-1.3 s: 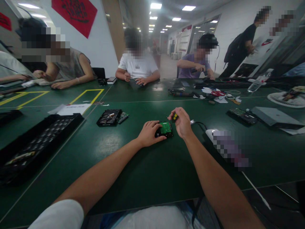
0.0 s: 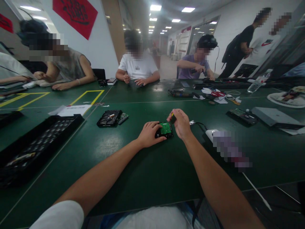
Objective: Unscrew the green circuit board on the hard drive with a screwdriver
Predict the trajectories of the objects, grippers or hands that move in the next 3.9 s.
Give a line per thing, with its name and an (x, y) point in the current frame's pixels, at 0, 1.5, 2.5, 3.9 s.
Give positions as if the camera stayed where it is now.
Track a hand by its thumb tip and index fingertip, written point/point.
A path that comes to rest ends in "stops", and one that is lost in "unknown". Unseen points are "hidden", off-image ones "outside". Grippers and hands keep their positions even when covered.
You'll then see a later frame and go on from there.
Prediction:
right hand: (173, 109)/(173, 113) (181, 106)/(173, 114) (185, 106)/(176, 111) (183, 105)/(174, 113)

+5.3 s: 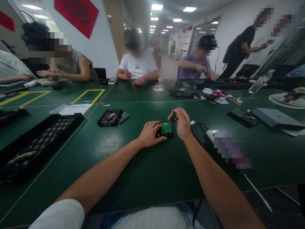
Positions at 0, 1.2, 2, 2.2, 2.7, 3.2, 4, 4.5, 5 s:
right hand: (179, 108)/(173, 111) (177, 108)/(174, 113) (176, 109)/(174, 113) (174, 110)/(175, 111) (179, 108)/(176, 111) (185, 106)/(175, 116) (184, 106)/(176, 114) (183, 106)/(176, 112) (177, 108)/(175, 113)

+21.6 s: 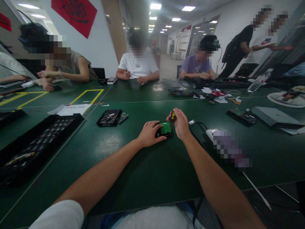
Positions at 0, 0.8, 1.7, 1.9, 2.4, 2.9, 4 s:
right hand: (176, 108)/(172, 113) (176, 108)/(173, 113) (176, 108)/(170, 110) (175, 108)/(171, 112) (182, 106)/(171, 112) (181, 106)/(171, 110) (176, 108)/(173, 112)

